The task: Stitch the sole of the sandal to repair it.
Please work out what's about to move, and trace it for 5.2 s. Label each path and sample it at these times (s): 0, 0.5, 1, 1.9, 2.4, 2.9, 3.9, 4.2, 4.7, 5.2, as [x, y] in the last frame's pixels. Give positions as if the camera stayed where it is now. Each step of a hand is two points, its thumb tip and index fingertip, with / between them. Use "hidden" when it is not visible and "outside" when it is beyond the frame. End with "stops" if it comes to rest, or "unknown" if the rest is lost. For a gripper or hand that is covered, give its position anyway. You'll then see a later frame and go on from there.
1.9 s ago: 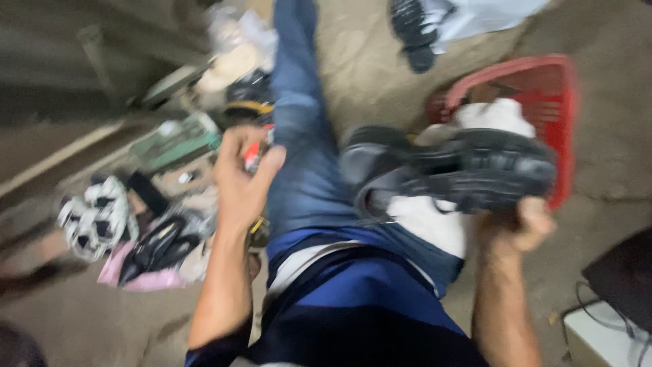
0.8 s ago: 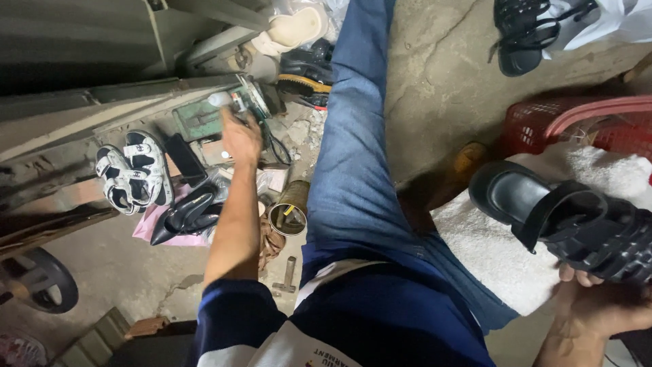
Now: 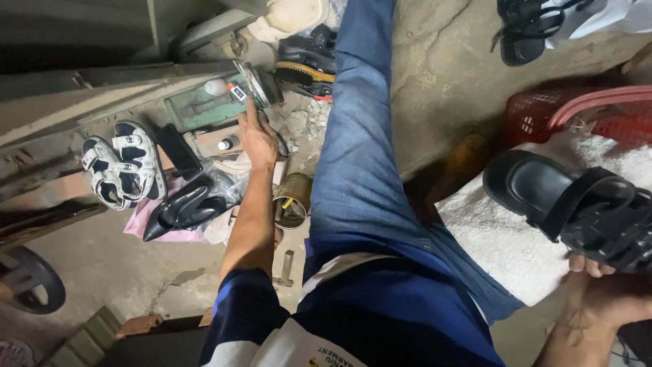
black strappy platform sandal: [581, 212] [578, 206] [615, 239] [544, 288] [585, 274] [584, 259] [452, 285] [415, 274] [454, 262] [451, 257]
wooden-handled stitching awl: hidden hidden [269, 115] [463, 218] [487, 307] [489, 253] [370, 228] hidden hidden hidden
left hand: [257, 115]/[250, 95] [257, 122]/[251, 103] [276, 138]/[272, 121] [488, 246]/[494, 222] [492, 341]/[516, 325] [486, 271]/[525, 262] [387, 250]/[399, 239] [348, 228]/[362, 223] [418, 213]/[394, 214] [423, 206]/[412, 212]
right hand: outside/[612, 267] [650, 266]/[621, 269] outside/[647, 274] [570, 320]/[570, 284] outside/[641, 290] outside [454, 351]/[529, 287] [476, 360]/[494, 294] [555, 341]/[555, 292] [557, 326]/[537, 275]

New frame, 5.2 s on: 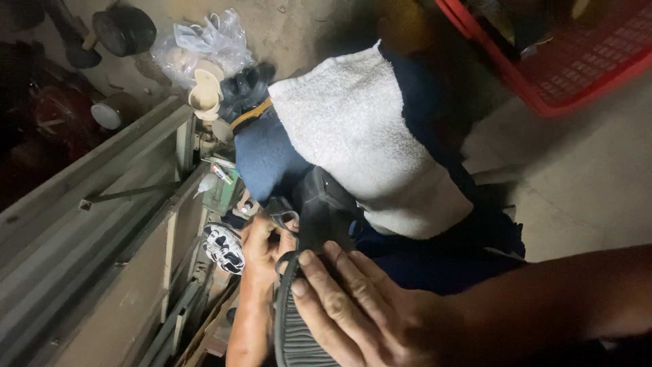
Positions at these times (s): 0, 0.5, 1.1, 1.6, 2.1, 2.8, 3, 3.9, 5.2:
black strappy platform sandal: [318, 260] [338, 276] [387, 311] [362, 275] [362, 275] [363, 266] [363, 268] [372, 255] [372, 251]
wooden-handled stitching awl: hidden hidden hidden hidden [266, 338] [314, 226] [316, 224] [331, 210] [312, 224]
black stitching thread: [413, 199] [413, 199] [395, 195] [377, 190] [353, 210] [390, 141] [388, 137] [372, 134] [333, 229]
left hand: [292, 223]/[289, 232] [299, 237]/[296, 244] [350, 256]/[362, 257] [280, 366]/[293, 348] [158, 274]/[173, 252] [321, 247]/[307, 231] [320, 241]/[309, 218] [328, 236]/[317, 224] [308, 243]/[300, 227]
right hand: [319, 327]/[296, 287] outside/[343, 310] [369, 281]/[315, 265] outside [482, 293]/[459, 277] [379, 221]/[365, 212] [389, 226]/[367, 204] [411, 227]/[353, 208] [547, 164]/[567, 150]

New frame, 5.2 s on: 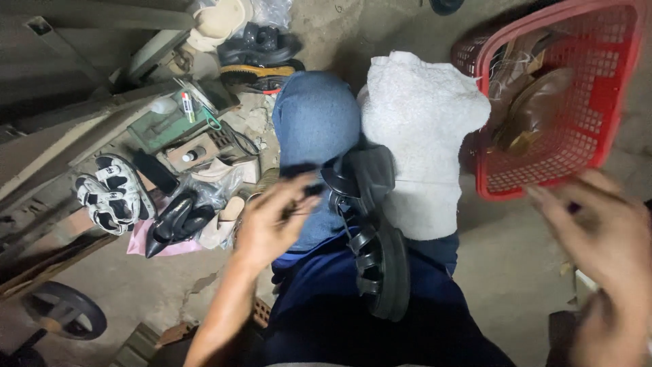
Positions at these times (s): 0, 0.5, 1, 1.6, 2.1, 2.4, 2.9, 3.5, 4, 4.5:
black strappy platform sandal: [375, 229] [373, 226] [362, 209] [379, 207] [379, 207] [379, 207] [379, 207] [385, 205] [453, 193] [463, 175]
wooden-handled stitching awl: [306, 191] [282, 211] hidden hidden [181, 294] [169, 332] hidden hidden [300, 200] [383, 206]
black stitching thread: [331, 202] [314, 199] [291, 185] [426, 150] [307, 194] [300, 214] [297, 235] [295, 194] [309, 134] [309, 134]
left hand: [309, 203]/[311, 184] [285, 222]/[288, 230] [193, 225]/[206, 252] [208, 220]/[219, 238] [208, 308]/[219, 292] [205, 347]/[198, 336] outside [92, 329]/[129, 339] [295, 241]/[290, 205] [378, 233]/[391, 213]
right hand: [533, 204]/[540, 201] [370, 321]/[370, 253] [348, 291]/[356, 232] outside [512, 179]/[511, 174] [405, 183]/[411, 179] [510, 244]/[494, 257] [377, 280]/[436, 203] [486, 250]/[513, 179] [517, 217]/[522, 187]

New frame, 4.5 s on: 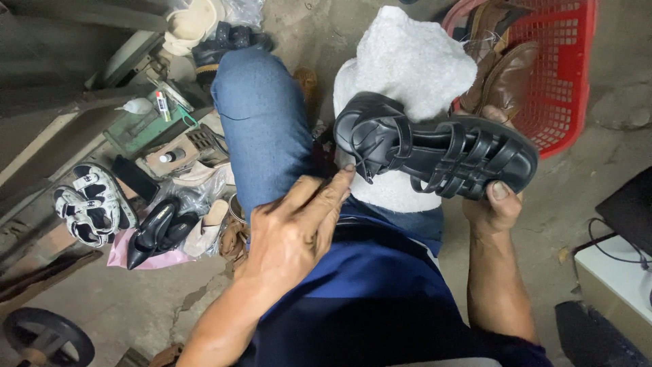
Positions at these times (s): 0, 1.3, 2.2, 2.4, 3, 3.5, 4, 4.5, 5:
black strappy platform sandal: [436, 149] [353, 185] [340, 165] [332, 173] [332, 192] [340, 190] [349, 190] [349, 187] [343, 195]
wooden-handled stitching awl: [348, 171] [297, 163] hidden hidden hidden hidden hidden hidden hidden
black stitching thread: [255, 92] [255, 92] [255, 92] [255, 92] [387, 126] [374, 185] [402, 169] [364, 163] [361, 168]
left hand: [341, 193]/[349, 166] [285, 171]/[302, 159] [315, 142]/[308, 152] [305, 152]/[293, 156] [305, 156]/[289, 169] [310, 156]/[296, 166] [317, 161]/[310, 168] [318, 159]/[309, 163] [316, 178]/[298, 174]
right hand: [491, 183]/[492, 152] [360, 233]/[397, 170] [382, 213]/[368, 147] [362, 203]/[359, 152] [449, 130]/[454, 125] [404, 187]/[398, 183] [377, 181]/[360, 167] [383, 165]/[376, 137] [411, 153]/[389, 149]

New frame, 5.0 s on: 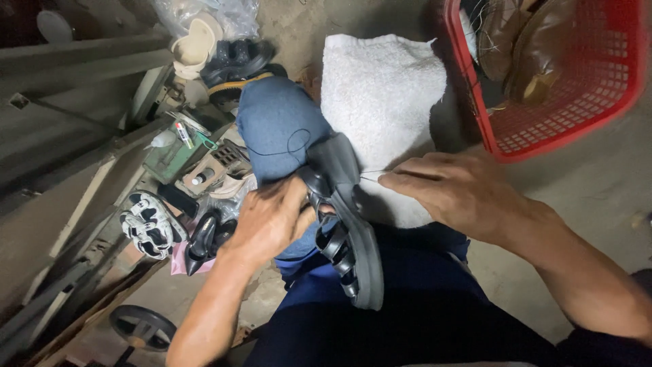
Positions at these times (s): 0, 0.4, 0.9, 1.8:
wooden-handled stitching awl: hidden hidden [294, 202] [258, 224]
black stitching thread: [371, 178] [371, 174] [301, 146] [313, 206]
left hand: [318, 207]/[300, 206] [322, 207]/[306, 204] [324, 205]/[289, 195] [291, 219]/[254, 216]
right hand: [406, 180]/[382, 179] [389, 180]/[358, 177] [395, 195]/[334, 179] [385, 185]/[348, 153]

